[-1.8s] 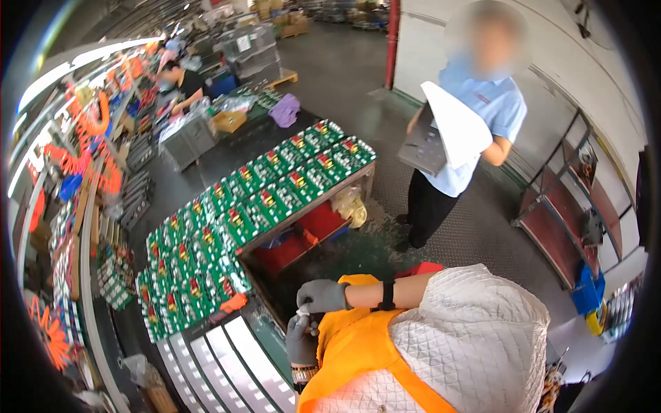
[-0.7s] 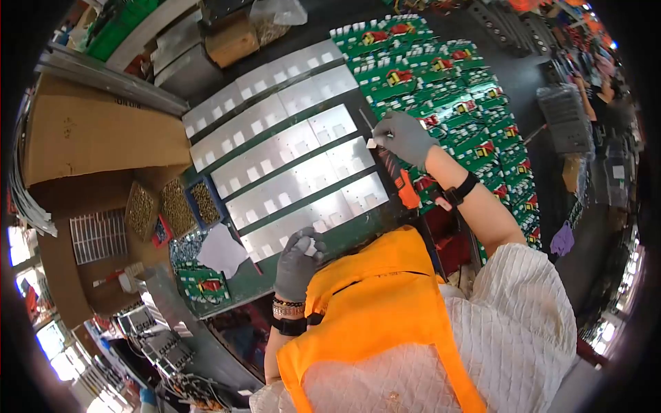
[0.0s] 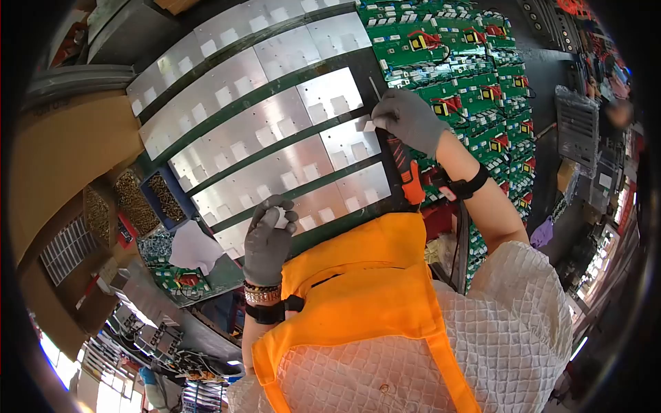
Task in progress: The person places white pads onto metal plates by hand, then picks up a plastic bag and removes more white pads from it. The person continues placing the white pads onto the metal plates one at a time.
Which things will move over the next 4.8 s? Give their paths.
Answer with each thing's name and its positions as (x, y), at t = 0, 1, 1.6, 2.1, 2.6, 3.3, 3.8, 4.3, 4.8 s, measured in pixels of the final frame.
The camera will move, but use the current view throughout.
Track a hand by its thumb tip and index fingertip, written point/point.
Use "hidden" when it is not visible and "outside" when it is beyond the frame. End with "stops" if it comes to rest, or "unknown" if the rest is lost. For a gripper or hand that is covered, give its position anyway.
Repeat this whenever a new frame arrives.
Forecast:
stack of white pads: (277, 218) (287, 176) (297, 167) (303, 162) (312, 121) (311, 112) (306, 114) (305, 127) (310, 127)
white square pad: (369, 126) (351, 41) stops
white square pad: hidden hidden hidden hidden hidden hidden (326, 106) (327, 48) (325, 46)
left hand: (273, 212)/(278, 199) (283, 171)/(291, 161) (294, 162)/(301, 154) (301, 158)/(307, 151) (288, 112)/(313, 110) (319, 114)/(318, 96) (314, 118)/(309, 99) (313, 130)/(308, 111) (315, 131)/(313, 113)
right hand: (379, 118)/(379, 118) (362, 34)/(358, 30) (374, 60)/(356, 43) (377, 61)/(357, 44) (367, 63)/(348, 46) (332, 111)/(326, 98) (336, 105)/(333, 100) (335, 40)/(335, 38) (347, 69)/(332, 49)

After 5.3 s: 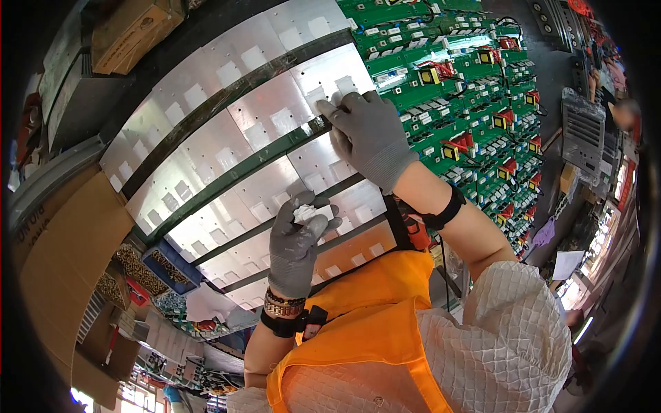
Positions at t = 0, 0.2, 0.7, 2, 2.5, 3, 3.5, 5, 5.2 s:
stack of white pads: (311, 214) (304, 207) (287, 211) (277, 211) (263, 218) (267, 219) (270, 219) (240, 228) (240, 227)
white square pad: hidden hidden (293, 145) (283, 121) stops
white square pad: hidden hidden hidden hidden (280, 200) (254, 138) stops
left hand: (318, 220)/(313, 195) (310, 213)/(303, 187) (297, 212)/(287, 189) (282, 213)/(278, 190) (271, 221)/(262, 199) (273, 220)/(267, 202) (277, 222)/(269, 201) (245, 229)/(240, 209) (245, 230)/(241, 211)
right hand: (341, 127)/(324, 104) (332, 147)/(320, 126) (304, 146)/(309, 141) (297, 193)/(286, 178) (284, 193)/(288, 187) (264, 129)/(258, 123) (288, 156)/(265, 139) (252, 183)/(233, 164) (255, 180)/(232, 160)

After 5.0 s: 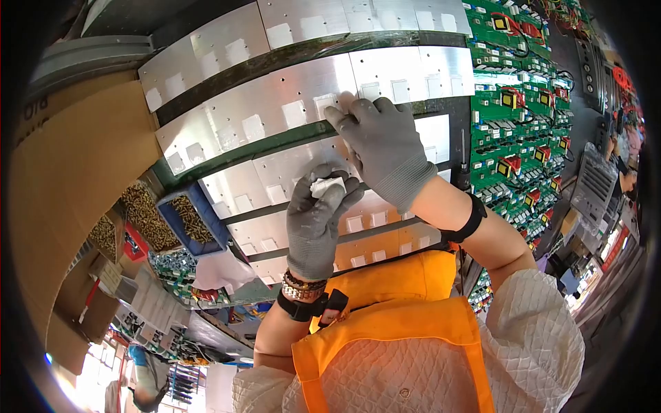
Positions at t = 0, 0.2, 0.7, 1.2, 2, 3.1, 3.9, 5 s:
stack of white pads: (326, 187) (324, 187) (320, 184) (313, 185) (299, 192) (277, 196) (277, 206) (248, 205)
white square pad: hidden hidden hidden (325, 179) (290, 116) stops
white square pad: hidden hidden hidden hidden hidden (285, 183) (248, 130) hidden
left hand: (335, 189)/(331, 166) (331, 191)/(328, 169) (326, 187)/(323, 164) (318, 188)/(313, 164) (303, 194)/(298, 173) (279, 198)/(275, 178) (278, 207)/(276, 191) (249, 211)/(244, 193)
right hand: (352, 141)/(339, 114) (355, 139)/(339, 109) (357, 136)/(338, 109) (334, 176)/(331, 159) (316, 131)/(305, 118) (296, 175)/(298, 167) (286, 155)/(266, 132) (244, 139)/(247, 136)

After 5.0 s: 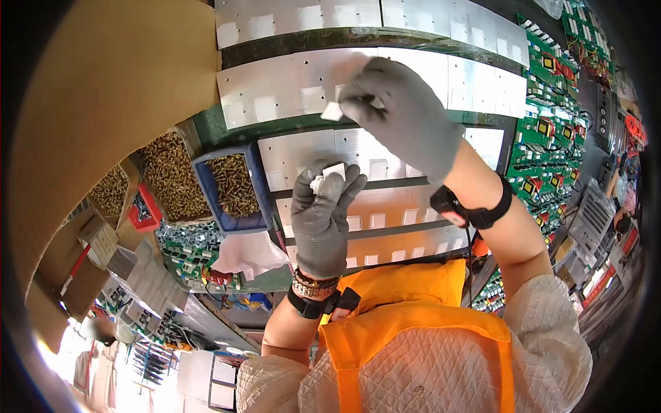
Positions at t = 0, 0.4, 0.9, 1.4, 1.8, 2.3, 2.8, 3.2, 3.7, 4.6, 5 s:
stack of white pads: (327, 178) (330, 185) (340, 193) (334, 190) (319, 181) (297, 191) (303, 202) (302, 212) (281, 201) (287, 215) (288, 218)
white square pad: (332, 112) (313, 100) stops
white square pad: hidden hidden hidden hidden hidden (277, 117) (260, 110) stops
white square pad: hidden hidden hidden hidden hidden hidden hidden hidden (285, 196) (230, 117) (233, 117)
left hand: (329, 184)/(324, 163) (333, 189)/(331, 169) (346, 196)/(341, 179) (338, 194)/(336, 174) (322, 187)/(318, 165) (302, 194)/(298, 178) (308, 205)/(308, 187) (308, 213)/(309, 197) (286, 206)/(279, 185) (295, 213)/(293, 198) (298, 215)/(299, 202)
right hand: (351, 102)/(351, 100) (333, 98)/(332, 91) (347, 128)/(321, 103) (348, 133)/(326, 103) (338, 140)/(327, 123) (287, 103)/(293, 105) (297, 133)/(284, 117) (300, 138)/(279, 111) (295, 185)/(294, 176) (263, 134)/(252, 124) (270, 146)/(247, 118)

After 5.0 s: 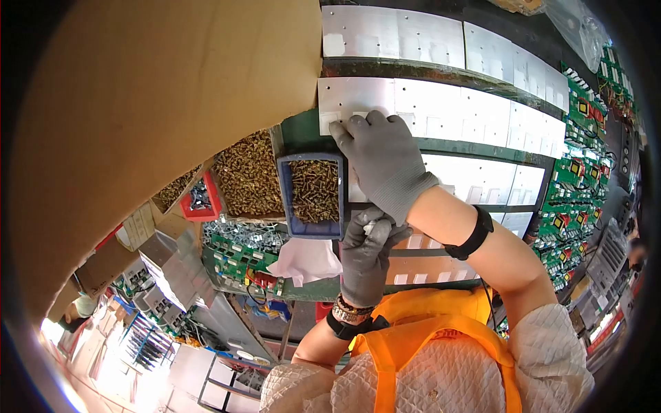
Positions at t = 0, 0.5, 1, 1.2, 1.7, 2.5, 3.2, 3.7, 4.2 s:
stack of white pads: (372, 227) (372, 225) (358, 217) (365, 215) (347, 205) (353, 215) (365, 195) (374, 190) (372, 199)
white square pad: hidden hidden (367, 210) (373, 206) (368, 189) (336, 45) stops
white square pad: hidden hidden hidden hidden hidden hidden hidden (374, 181) (375, 47)
left hand: (383, 225)/(384, 214) (382, 225)/(382, 211) (366, 216)/(365, 205) (378, 212)/(375, 205) (358, 197)/(355, 193) (369, 211)/(365, 205) (366, 201)/(365, 177) (382, 190)/(381, 178) (379, 196)/(380, 181)
right hand: (359, 158)/(341, 128) (359, 157)/(344, 126) (384, 202)/(375, 190) (386, 203)/(373, 199) (378, 189)/(372, 180) (349, 34)/(348, 32) (376, 135)/(367, 130) (386, 178)/(382, 172) (379, 34)/(384, 33)

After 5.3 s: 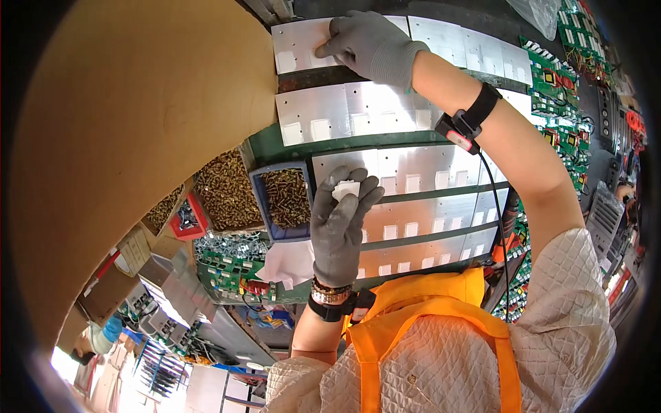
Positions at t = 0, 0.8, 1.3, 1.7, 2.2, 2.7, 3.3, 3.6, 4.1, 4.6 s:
stack of white pads: (346, 190) (356, 180) (354, 182) (358, 183) (362, 182) (365, 174) (378, 168) (376, 171) stops
white square pad: hidden (377, 137) (357, 54) stops
white square pad: hidden hidden hidden hidden hidden hidden (389, 158) (398, 51) (388, 51) (387, 51)
left hand: (348, 192)/(346, 170) (361, 177)/(363, 173) (357, 180)/(359, 176) (361, 180)/(361, 176) (364, 180)/(363, 175) (367, 175)/(369, 162) (395, 162)/(396, 158) unknown
right hand: (339, 49)/(323, 51) (379, 133)/(382, 124) (359, 44)/(362, 44) (374, 46)/(361, 47) (376, 47)/(362, 46) (377, 57)/(362, 55) (403, 153)/(396, 143) (405, 46)/(405, 42) (404, 40)/(401, 37) (404, 49)/(392, 47)

